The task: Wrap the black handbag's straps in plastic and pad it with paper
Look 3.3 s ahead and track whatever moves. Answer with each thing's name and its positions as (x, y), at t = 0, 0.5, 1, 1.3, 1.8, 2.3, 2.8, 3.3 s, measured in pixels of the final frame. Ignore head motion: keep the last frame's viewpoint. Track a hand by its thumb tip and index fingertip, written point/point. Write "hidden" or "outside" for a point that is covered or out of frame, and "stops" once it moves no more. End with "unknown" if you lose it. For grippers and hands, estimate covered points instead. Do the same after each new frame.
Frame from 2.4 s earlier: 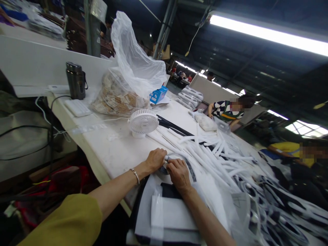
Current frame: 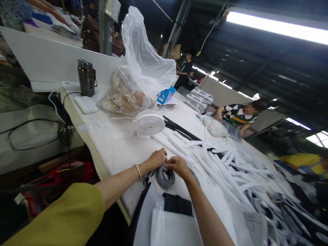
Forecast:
left hand: (165, 159)/(166, 156) (165, 173)/(167, 163) (164, 169)/(166, 165) (163, 169)/(166, 165) (164, 168)/(165, 166) (163, 167)/(166, 163) (163, 167)/(165, 167) (163, 167)/(165, 168)
right hand: (166, 166)/(167, 165) (166, 167)/(166, 163) (165, 167)/(166, 164) (166, 164)/(166, 164) (166, 163)/(167, 165) (167, 168)/(164, 166) (167, 168)/(166, 166) outside/(267, 244)

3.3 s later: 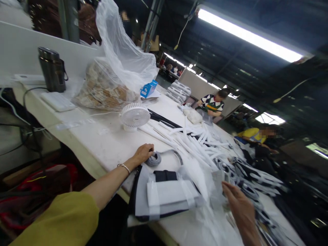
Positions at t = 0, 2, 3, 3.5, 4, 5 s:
left hand: (150, 152)/(152, 152) (150, 153)/(152, 153) (150, 152)/(152, 152) (150, 152)/(153, 149) (151, 152)/(153, 150) (138, 159)/(141, 149)
right hand: (221, 184)/(220, 183) (196, 166)/(198, 164) (152, 147)/(154, 149) unknown

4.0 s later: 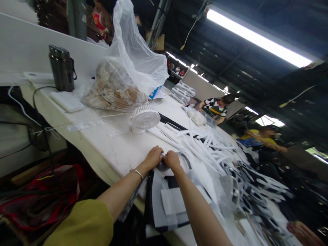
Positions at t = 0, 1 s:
left hand: (161, 156)/(163, 154) (153, 164)/(155, 154)

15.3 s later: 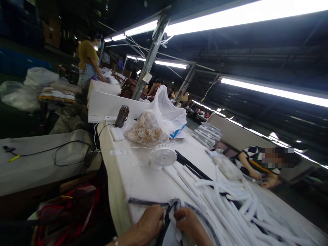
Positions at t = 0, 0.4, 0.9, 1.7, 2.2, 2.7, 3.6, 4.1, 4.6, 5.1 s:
black handbag with white padding: (171, 236) (171, 236) (171, 236) (171, 236) (171, 236) (171, 236) (171, 236) (171, 236) outside outside
brown hang tag with string: (177, 222) (172, 216) (164, 220) (162, 216) (163, 215) (162, 214) (147, 226) outside (156, 224) (156, 224)
left hand: (158, 223)/(162, 223) (166, 212)/(162, 214) (166, 211)/(162, 212) (163, 209)/(163, 210) (163, 214)/(160, 202) (164, 216)/(161, 214) (144, 223)/(139, 229) outside outside (164, 230)/(165, 205)
right hand: (180, 226)/(175, 217) (179, 214)/(172, 212) (167, 219)/(169, 215) (162, 217)/(165, 225) (164, 213)/(164, 218) (166, 212)/(164, 217) (175, 219)/(170, 212) (173, 207)/(170, 210) outside outside

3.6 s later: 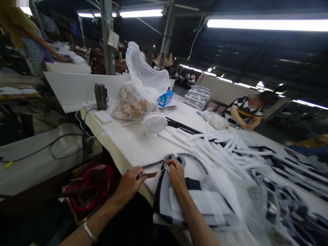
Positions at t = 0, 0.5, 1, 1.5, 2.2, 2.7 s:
black handbag with white padding: (191, 202) (191, 202) (192, 202) (190, 194) (191, 196) (193, 199)
brown hang tag with string: (149, 176) (151, 198) (156, 173) stops
left hand: (145, 175)/(142, 179) (149, 202)/(151, 205) (154, 196)/(157, 194) (161, 174)/(160, 159) (163, 210)/(178, 181) (161, 201)/(172, 186)
right hand: (171, 166)/(167, 163) (168, 159)/(166, 162) (224, 186)/(223, 188) (224, 200)/(224, 185) (210, 218)/(212, 197) (209, 245)/(206, 235)

